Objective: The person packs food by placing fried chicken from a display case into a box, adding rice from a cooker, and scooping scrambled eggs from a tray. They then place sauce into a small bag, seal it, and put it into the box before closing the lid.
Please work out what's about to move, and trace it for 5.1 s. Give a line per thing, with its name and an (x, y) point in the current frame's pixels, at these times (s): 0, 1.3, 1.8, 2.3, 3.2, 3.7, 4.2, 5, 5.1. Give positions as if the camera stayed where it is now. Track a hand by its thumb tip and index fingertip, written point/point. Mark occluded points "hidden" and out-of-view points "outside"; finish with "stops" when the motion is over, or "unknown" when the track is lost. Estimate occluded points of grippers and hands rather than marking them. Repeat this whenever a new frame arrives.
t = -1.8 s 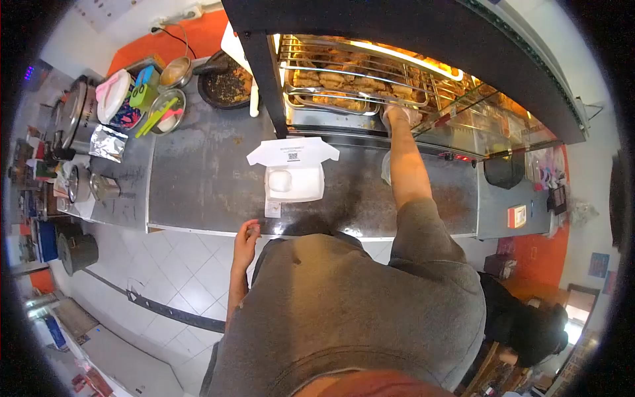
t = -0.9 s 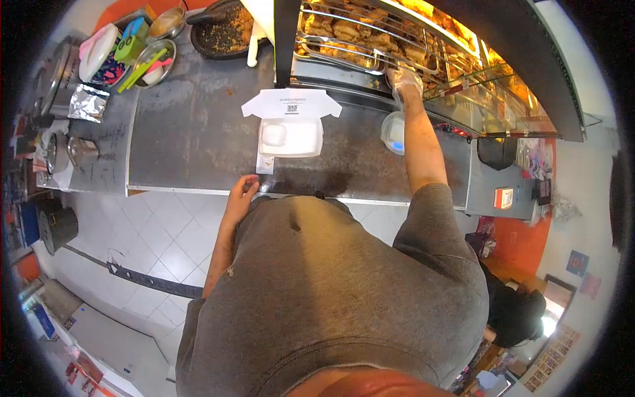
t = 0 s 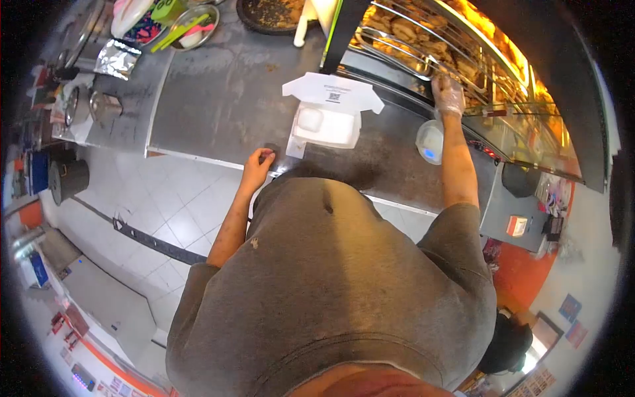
clear plastic bowl: (432, 142) (432, 142) (432, 142) (432, 142) (433, 147) (363, 129) (423, 132) (460, 155) (460, 155)
handful of fried chicken pieces: (443, 79) (424, 84) (434, 138) (433, 142) (432, 147) (353, 128) (336, 125) stops
left hand: (274, 155)/(271, 152) (297, 187)/(295, 184) (306, 189)/(304, 184) (302, 177)/(299, 173) (291, 143)/(289, 138) (302, 141)/(296, 132) (299, 145)/(294, 136) (278, 159)/(274, 155) (272, 164)/(267, 158)
right hand: (435, 79)/(440, 77) (428, 91)/(428, 88) (435, 140)/(444, 131) (465, 144)/(461, 140) (435, 165)/(437, 160) (366, 136)/(383, 116) (431, 154)/(446, 150) (444, 80)/(448, 78) (449, 80)/(451, 80)

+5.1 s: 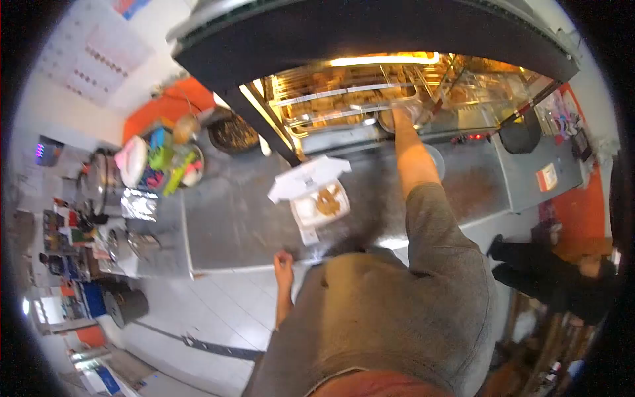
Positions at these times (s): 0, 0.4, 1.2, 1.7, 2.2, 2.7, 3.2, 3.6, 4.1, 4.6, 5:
handful of fried chicken pieces: hidden hidden hidden (377, 120) (416, 159) (420, 164) stops
left hand: (290, 256)/(285, 253) (282, 269)/(277, 265) (274, 251)/(271, 248) (275, 259)/(272, 256) (281, 263)/(278, 261) (286, 261)/(283, 258) (290, 259)/(288, 256) (282, 274)/(280, 271) (286, 267)/(284, 264) (290, 262)/(288, 258) (292, 258)/(289, 254)
right hand: (390, 107)/(393, 105) (391, 107)/(394, 107) (380, 111)/(383, 109) (376, 122)/(384, 118) (416, 156)/(421, 152) (442, 174)/(443, 173) (402, 133)/(402, 130) (388, 111)/(390, 104) (384, 110)/(389, 103) (383, 109)/(383, 105) (380, 111)/(384, 108)

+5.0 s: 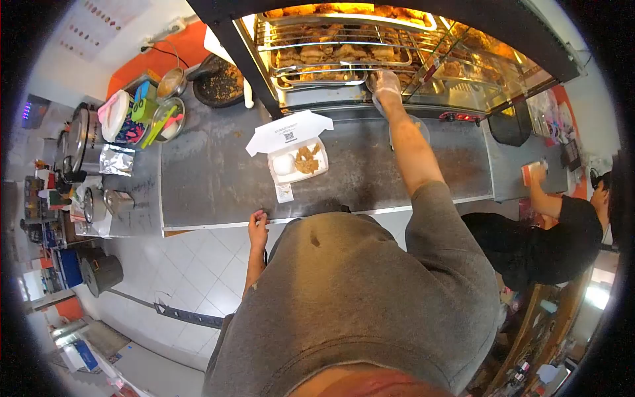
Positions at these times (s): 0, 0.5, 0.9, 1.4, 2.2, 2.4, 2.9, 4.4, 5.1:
left hand: (265, 215)/(262, 212) (266, 211)/(264, 208) (273, 204)/(271, 201) (267, 210)/(266, 207) (269, 204)/(267, 202) (270, 206)/(268, 203) (256, 220)/(255, 217) (209, 317)/(214, 318) (84, 233)/(82, 231)
right hand: (370, 75)/(375, 73) (376, 77)/(379, 73) (366, 84)/(377, 84) (369, 89)/(370, 83) (403, 130)/(410, 124) (390, 100)/(391, 99) (380, 83)/(379, 78) (141, 274)/(141, 266) (103, 236)/(104, 230)

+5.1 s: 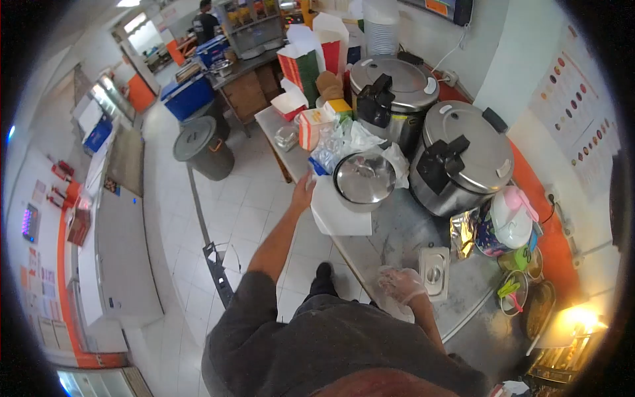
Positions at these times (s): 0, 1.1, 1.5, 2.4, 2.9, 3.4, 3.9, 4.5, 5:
red and green takeout box: (317, 125) (326, 110) (352, 105) (474, 388) outside outside outside outside outside
left hand: (315, 183)/(311, 172) (321, 119)/(313, 100) (332, 124)/(344, 111) (496, 380)/(497, 381) outside/(523, 396) outside outside outside outside
right hand: (383, 286)/(384, 275) (354, 215)/(360, 215) (360, 285)/(365, 287) outside unknown

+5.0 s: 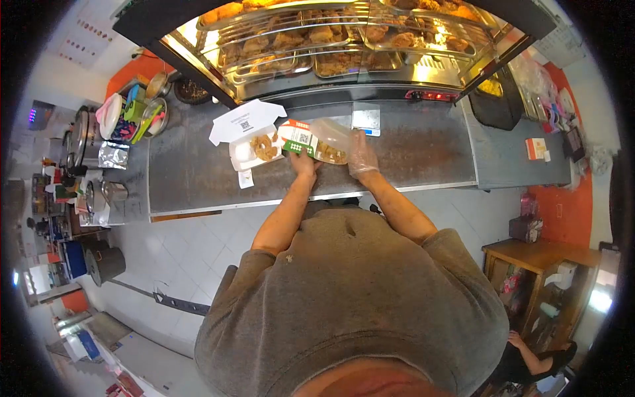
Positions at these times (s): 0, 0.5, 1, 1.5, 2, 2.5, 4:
white takeout box: (252, 138) (252, 138) (252, 138) (252, 138) (255, 141) (303, 146) (500, 140)
clear plastic bowl: (331, 139) (378, 118) stops
red and green takeout box: (310, 142) (318, 148) (322, 144) (329, 140) (329, 140) (428, 174) (515, 155)
handful of fried chicken pieces: (264, 147) (264, 147) (264, 147) (266, 147) (268, 148) (312, 163) (499, 151)
handful of fried chicken pieces: (331, 153) (333, 158) (331, 160) (333, 159) (331, 161) (421, 192) (516, 163)
small paper order slip: (245, 179) (245, 179) (245, 179) (237, 174) hidden hidden (479, 157)
left hand: (304, 147)/(299, 142) (301, 149)/(294, 141) (239, 166)/(235, 167) (231, 173)/(227, 169) (235, 155)/(234, 156) (275, 138)/(270, 145) (485, 162)/(483, 148)
right hand: (356, 149)/(355, 134) (389, 130)/(394, 130) (346, 164)/(353, 167) (347, 166)/(348, 172) (346, 171)/(349, 175) (432, 207)/(425, 211) (511, 215)/(512, 213)

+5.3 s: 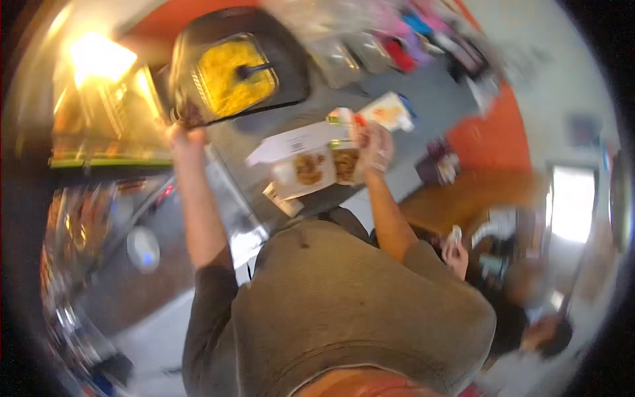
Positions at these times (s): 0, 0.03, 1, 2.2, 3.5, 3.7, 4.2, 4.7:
printed paper receipt: (454, 238) (454, 238) (445, 244) (298, 190) hidden (29, 228) (22, 203) (26, 181)
left hand: (180, 118)/(185, 111) (182, 120)/(186, 113) (181, 130)/(192, 129) (307, 245)/(304, 214) unknown
right hand: (374, 131)/(368, 130) (382, 134)/(374, 132) (449, 236)/(443, 231) (316, 188)/(308, 169) (205, 219)/(209, 219) (200, 226)/(205, 226) (218, 237)/(220, 235) (208, 248)/(213, 247)

